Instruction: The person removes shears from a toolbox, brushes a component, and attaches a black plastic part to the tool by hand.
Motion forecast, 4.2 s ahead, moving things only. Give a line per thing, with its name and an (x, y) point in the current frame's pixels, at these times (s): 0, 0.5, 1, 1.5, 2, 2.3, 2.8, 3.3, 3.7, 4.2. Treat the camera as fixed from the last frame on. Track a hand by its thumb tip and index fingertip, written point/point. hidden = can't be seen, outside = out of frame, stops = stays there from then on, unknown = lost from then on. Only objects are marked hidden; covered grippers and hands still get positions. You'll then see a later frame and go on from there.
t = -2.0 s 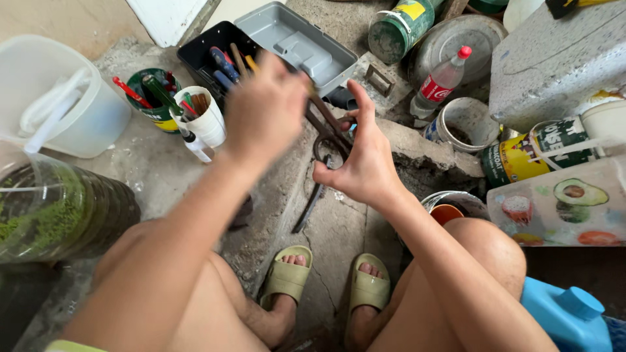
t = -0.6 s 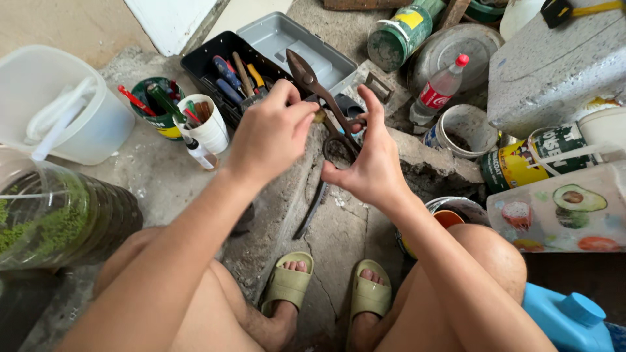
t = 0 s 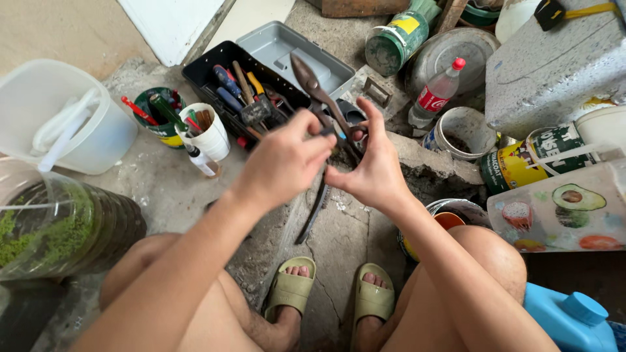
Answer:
rusty metal shears: (331, 109) (323, 115) (330, 104) (326, 108) (323, 117) (322, 115) (316, 121) (320, 121) (320, 118) (321, 114)
small dark piece of sandpaper: (327, 135) (305, 103) (317, 116) (316, 114) (314, 119) (324, 140) (330, 148) (332, 157) (320, 134) (325, 143)
left hand: (325, 139)/(324, 137) (307, 112)/(306, 89) (322, 133)/(329, 113) (323, 138)/(330, 129) (313, 140)/(321, 139) (321, 150)/(326, 139) (318, 151)/(327, 146) (317, 146)/(329, 143) (316, 144)/(324, 139) (323, 150)/(328, 144)
right hand: (328, 168)/(360, 95) (311, 180)/(339, 132) (323, 168)/(346, 127) (324, 173)/(346, 129) (325, 178)/(343, 134) stops

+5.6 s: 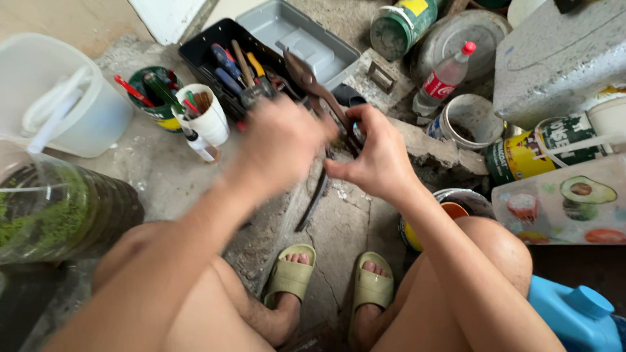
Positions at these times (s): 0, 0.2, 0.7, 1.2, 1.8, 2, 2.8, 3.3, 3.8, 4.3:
rusty metal shears: (323, 100) (322, 102) (323, 105) (320, 106) (327, 87) (315, 91) (314, 89) (311, 92) (309, 97) (278, 179)
small dark piece of sandpaper: hidden (309, 105) hidden hidden (270, 69) (275, 63) (257, 51) (247, 60) (251, 61) (229, 111)
left hand: (325, 136)/(329, 130) (316, 125)/(322, 125) (319, 129)/(328, 125) (318, 132)/(328, 126) (271, 78)/(271, 53) (271, 73)/(268, 45) (262, 67)/(251, 37) (229, 61)/(241, 40) (254, 71)/(253, 51) (220, 131)/(227, 114)
right hand: (328, 163)/(347, 117) (327, 165)/(346, 119) (325, 166)/(345, 119) (326, 166)/(344, 123) (322, 157)/(352, 110) (317, 161)/(345, 109) (311, 168)/(340, 110) (309, 175)/(340, 114) (311, 174)/(337, 116) (294, 221)/(295, 173)

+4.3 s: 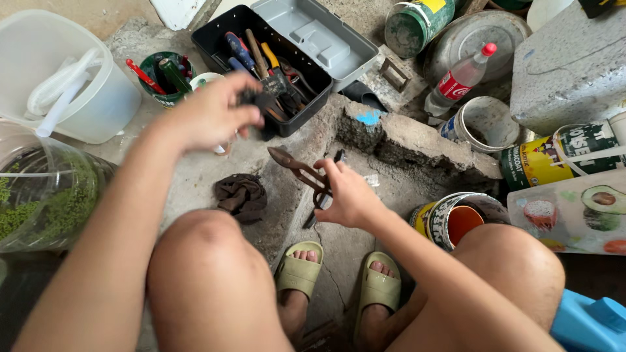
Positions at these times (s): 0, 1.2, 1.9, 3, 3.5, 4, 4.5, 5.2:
rusty metal shears: (301, 171) (291, 175) (289, 172) (289, 174) (290, 172) (289, 173) (291, 174) (323, 171)
small dark piece of sandpaper: (256, 99) (261, 163) (264, 162) (261, 156) (264, 162) (266, 160) (254, 153) (301, 149)
left hand: (247, 118)/(254, 102) (266, 170)/(269, 159) (268, 172)/(270, 162) (262, 167)/(264, 157) (268, 172)/(270, 162) (267, 170)/(271, 162) (254, 161)/(253, 156) (299, 158)/(302, 149)
right hand: (317, 214)/(318, 166) (313, 175)/(319, 162) (306, 177)/(306, 169) (305, 182)/(307, 175) (305, 182)/(305, 173) (305, 182)/(306, 174) (311, 182)/(311, 173) (338, 185)/(340, 178)

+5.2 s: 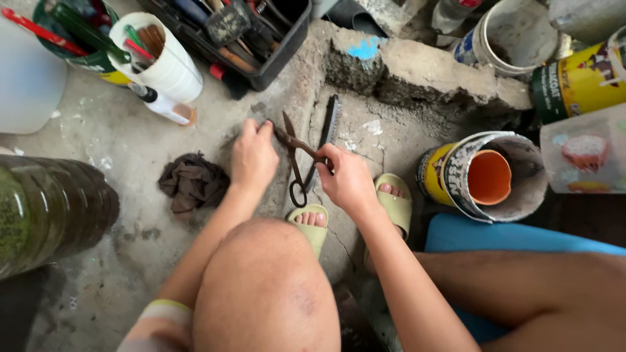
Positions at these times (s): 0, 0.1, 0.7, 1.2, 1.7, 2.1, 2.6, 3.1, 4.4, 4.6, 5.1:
rusty metal shears: (297, 152) (297, 153) (300, 153) (297, 161) (297, 161) (298, 165) (299, 157) (297, 161) (298, 159) (296, 152) (295, 158)
small dark piece of sandpaper: (268, 124) (277, 134) (279, 134) (273, 143) (274, 141) (267, 133) (272, 131) (272, 138) (271, 136) (276, 134) (275, 140)
left hand: (266, 137)/(270, 123) (279, 147)/(284, 131) (280, 150)/(284, 138) (277, 156)/(282, 146) (280, 155)/(284, 141) (268, 147)/(274, 134) (271, 148)/(278, 133) (272, 157)/(276, 139) (269, 147)/(272, 136) (277, 148)/(281, 138) (282, 155)/(285, 144)

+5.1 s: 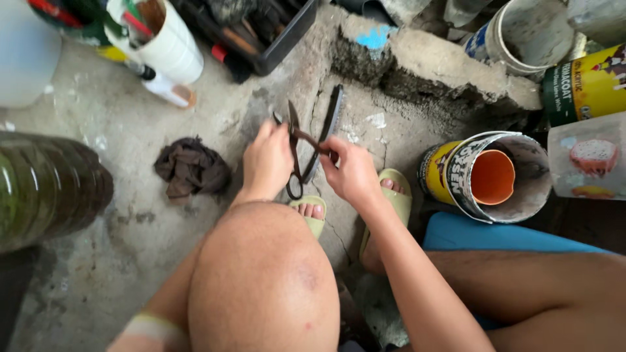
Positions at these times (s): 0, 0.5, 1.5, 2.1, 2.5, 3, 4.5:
small dark piece of sandpaper: (280, 121) (276, 109) (268, 134) (273, 118) (280, 115) (278, 112) (279, 132)
left hand: (286, 137)/(289, 126) (277, 121)/(280, 113) (267, 143)/(269, 129) (269, 130)/(271, 114) (276, 128)/(280, 118) (274, 123)/(284, 114) (273, 137)/(280, 129)
right hand: (324, 154)/(324, 143) (324, 155)/(325, 144) (329, 154)/(331, 145) (335, 147)/(335, 139) (329, 149)/(329, 140) (330, 149)/(329, 141) (311, 155)/(322, 143)

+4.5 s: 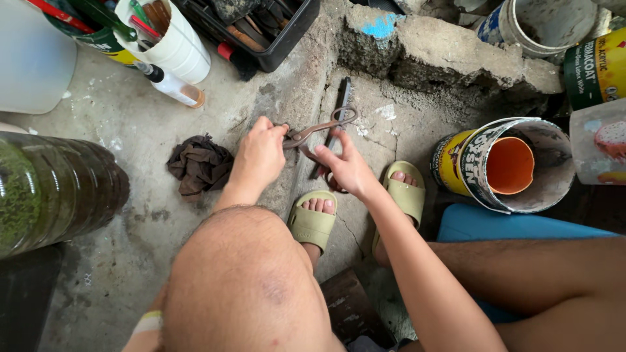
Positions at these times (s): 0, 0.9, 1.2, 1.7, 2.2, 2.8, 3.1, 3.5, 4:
small dark piece of sandpaper: (285, 132) (286, 129) (289, 129) (282, 128) (277, 124) (285, 130) (275, 127) (281, 133) (271, 129)
right hand: (317, 153)/(329, 140) (320, 159)/(323, 115) (320, 156)/(317, 120) (319, 162)/(313, 129) (315, 168)/(312, 130) stops

